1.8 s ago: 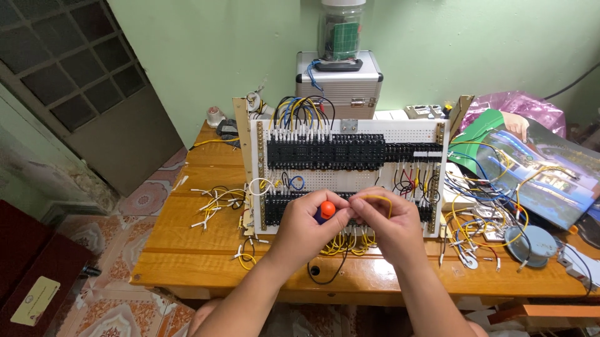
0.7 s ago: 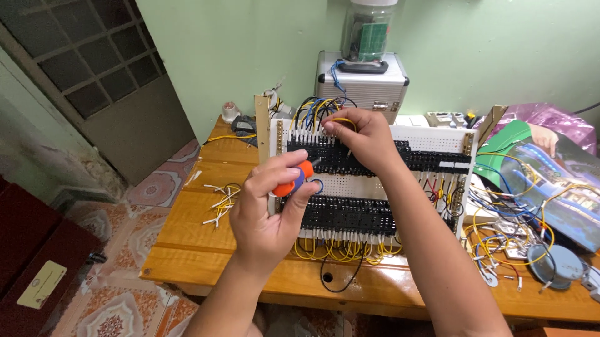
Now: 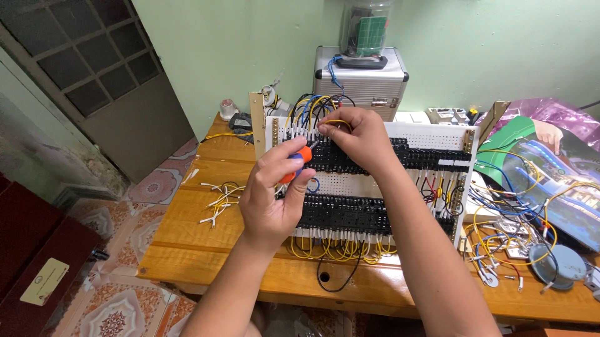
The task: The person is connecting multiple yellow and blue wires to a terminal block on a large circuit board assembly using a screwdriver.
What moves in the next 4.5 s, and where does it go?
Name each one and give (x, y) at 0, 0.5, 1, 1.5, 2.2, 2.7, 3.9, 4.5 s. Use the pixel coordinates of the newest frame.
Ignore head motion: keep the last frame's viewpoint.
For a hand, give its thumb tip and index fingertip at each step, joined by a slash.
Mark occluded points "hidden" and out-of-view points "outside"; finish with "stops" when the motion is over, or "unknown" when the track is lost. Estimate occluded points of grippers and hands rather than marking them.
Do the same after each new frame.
orange and blue screwdriver: (298, 158) (301, 161) (307, 161) (323, 163) (325, 161) (320, 159) (296, 163) (298, 157)
left hand: (313, 172)/(302, 162) (316, 169)/(305, 156) (319, 171)/(315, 158) (342, 151)/(321, 154) (343, 164)/(329, 135) (332, 166)/(317, 145) (302, 161)/(291, 155) (308, 152)/(299, 146)

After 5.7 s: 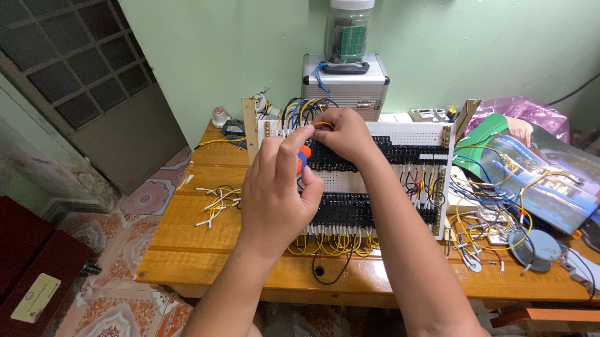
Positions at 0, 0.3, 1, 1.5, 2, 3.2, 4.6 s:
left hand: (302, 167)/(309, 127) (314, 159)/(313, 139) (325, 165)/(327, 133) (308, 164)/(314, 137) (323, 168)/(327, 157) (310, 169)/(312, 153) (312, 157)/(323, 140)
right hand: (311, 134)/(309, 127) (311, 133)/(308, 128) (310, 133)/(308, 129) (311, 133)/(307, 128) (307, 134)/(306, 128) (309, 135)/(307, 129) (329, 140)/(324, 119)

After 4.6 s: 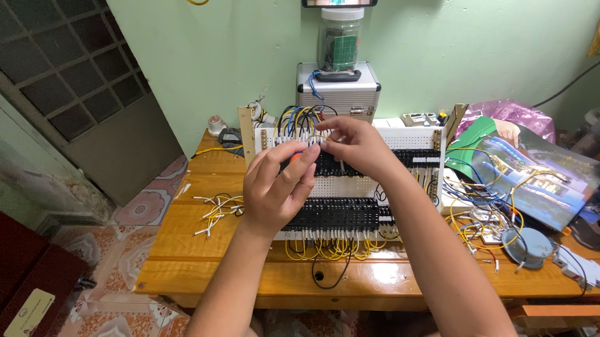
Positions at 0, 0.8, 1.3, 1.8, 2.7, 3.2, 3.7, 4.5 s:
orange and blue screwdriver: (297, 156) (304, 156) (308, 158) (317, 155) (320, 160) (334, 161) (342, 166) (343, 169)
left hand: (310, 165)/(321, 148) (316, 167)/(326, 151) (323, 166)/(330, 151) (327, 167)/(332, 154) (331, 171)/(336, 160) (341, 173)/(357, 157) (355, 181)/(368, 159) (357, 183)/(365, 162)
right hand: (325, 147)/(320, 127) (333, 137)/(334, 126) stops

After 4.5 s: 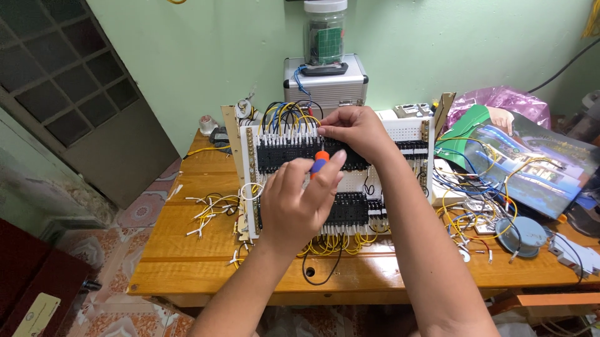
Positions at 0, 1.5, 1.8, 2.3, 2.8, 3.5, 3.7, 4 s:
orange and blue screwdriver: (320, 164) (326, 175) (327, 178) (320, 170) stops
left hand: (335, 177)/(341, 156) (341, 177)/(330, 146) (341, 175)/(329, 146) (342, 174)/(321, 145) (342, 177)/(324, 157) (325, 178)/(324, 140) (327, 172)/(320, 145) (331, 169)/(329, 142)

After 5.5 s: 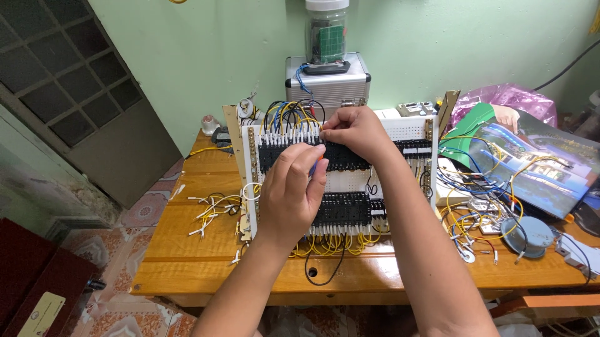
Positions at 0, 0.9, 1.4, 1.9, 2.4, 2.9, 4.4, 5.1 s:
orange and blue screwdriver: (314, 168) (325, 169) (323, 167) (322, 165) (323, 166) (324, 168) (326, 168) (329, 166)
left hand: (324, 165)/(324, 148) (328, 189)/(348, 170) (320, 187)/(337, 168) (326, 186)/(343, 172) (326, 182)/(346, 164) (329, 186)/(344, 164) (332, 181)/(346, 171) (341, 183)/(352, 170)

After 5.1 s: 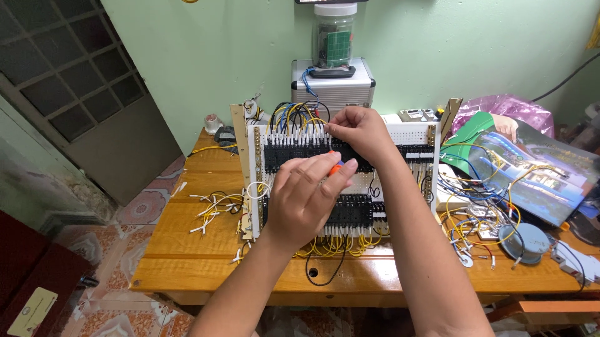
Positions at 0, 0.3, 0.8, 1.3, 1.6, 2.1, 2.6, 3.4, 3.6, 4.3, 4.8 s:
orange and blue screwdriver: (337, 166) (300, 181) (74, 318) (95, 282) (110, 273) (106, 276) (112, 277) (128, 256) (157, 208) (245, 187) (268, 186)
short white wire: hidden hidden hidden hidden hidden hidden hidden hidden hidden (318, 156) (348, 149)
left hand: (348, 183)/(361, 170) (303, 203)/(304, 197) outside outside/(67, 334) outside/(66, 324) outside/(67, 323) outside/(74, 326) (89, 271)/(101, 262) (173, 176)/(166, 161) (270, 174)/(269, 172) (295, 176)/(295, 173)
right hand: (329, 129)/(330, 125) (328, 129)/(331, 127) (281, 160)/(277, 151) (226, 213)/(212, 202) (231, 205)/(226, 198) (236, 204)/(228, 197) (234, 202)/(227, 192) (223, 194)/(215, 184) (211, 181)/(206, 176) (298, 158)/(295, 151) (312, 157)/(312, 149)

